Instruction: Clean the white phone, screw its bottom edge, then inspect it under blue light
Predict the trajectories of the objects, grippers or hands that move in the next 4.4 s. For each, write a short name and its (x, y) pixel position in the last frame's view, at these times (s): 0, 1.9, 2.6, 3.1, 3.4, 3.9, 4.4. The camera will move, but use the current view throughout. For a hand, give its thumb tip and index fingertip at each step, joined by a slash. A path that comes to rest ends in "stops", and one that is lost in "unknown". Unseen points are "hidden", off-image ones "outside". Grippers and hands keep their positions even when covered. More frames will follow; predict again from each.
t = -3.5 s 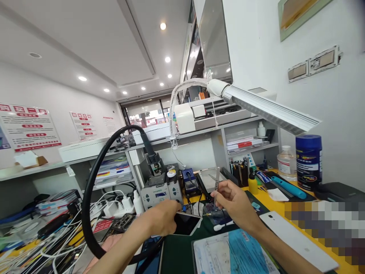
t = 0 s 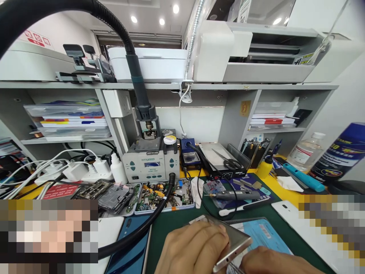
white smartphone: (224, 240) (220, 240) (221, 241) (220, 241) (221, 238) (205, 224) (197, 223)
metal tweezers: hidden hidden hidden hidden hidden (256, 180) (228, 182)
left hand: (221, 253)/(231, 238) (220, 251)/(229, 244) (219, 251)/(229, 245) (222, 253)/(230, 244) (219, 248)/(225, 236) (204, 230)/(208, 219) (204, 225)/(207, 218)

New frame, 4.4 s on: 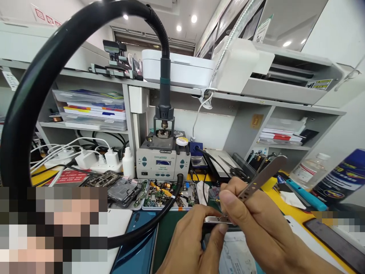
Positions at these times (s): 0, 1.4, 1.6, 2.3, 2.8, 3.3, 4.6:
white smartphone: (214, 224) (213, 221) (212, 220) hidden hidden hidden (206, 210)
metal tweezers: (253, 187) (251, 189) (254, 187) (236, 178) (231, 177) (233, 178) (224, 179)
right hand: (224, 199)/(227, 217) (223, 196)/(229, 220) (223, 192)/(228, 216) (216, 182)/(217, 204) (216, 181)/(212, 198) (213, 182)/(215, 203) (211, 194)/(211, 202)

